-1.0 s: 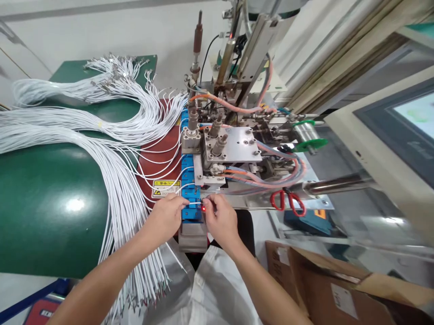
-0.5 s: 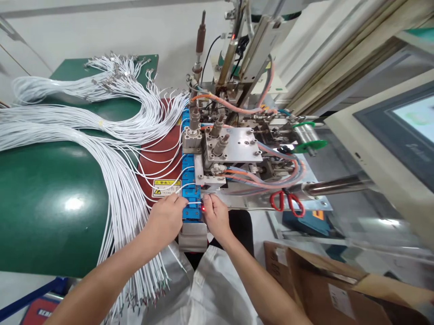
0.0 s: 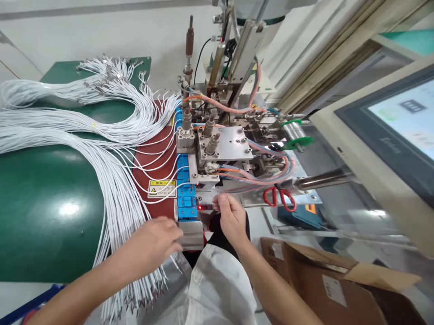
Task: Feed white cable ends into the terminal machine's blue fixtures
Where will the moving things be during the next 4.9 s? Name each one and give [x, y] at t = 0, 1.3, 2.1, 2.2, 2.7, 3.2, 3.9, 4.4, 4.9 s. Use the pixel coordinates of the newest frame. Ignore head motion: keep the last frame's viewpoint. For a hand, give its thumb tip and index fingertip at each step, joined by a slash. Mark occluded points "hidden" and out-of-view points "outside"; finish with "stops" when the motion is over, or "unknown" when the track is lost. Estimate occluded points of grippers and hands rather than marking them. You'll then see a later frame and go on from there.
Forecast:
left hand: [180, 244]/[180, 241] [195, 210]/[200, 210] [194, 210]/[197, 212] [193, 208]/[196, 211] [193, 210]/[195, 215] [193, 214]/[195, 225] [193, 208]/[196, 209] [193, 209]/[196, 209] [194, 210]/[199, 201]
right hand: [221, 194]/[213, 203] [205, 208]/[202, 210] [201, 207]/[198, 210] [201, 205]/[198, 209] [200, 207]/[196, 211] [203, 212]/[199, 216] [204, 208]/[200, 208] [202, 210]/[200, 218] [201, 207]/[200, 211]

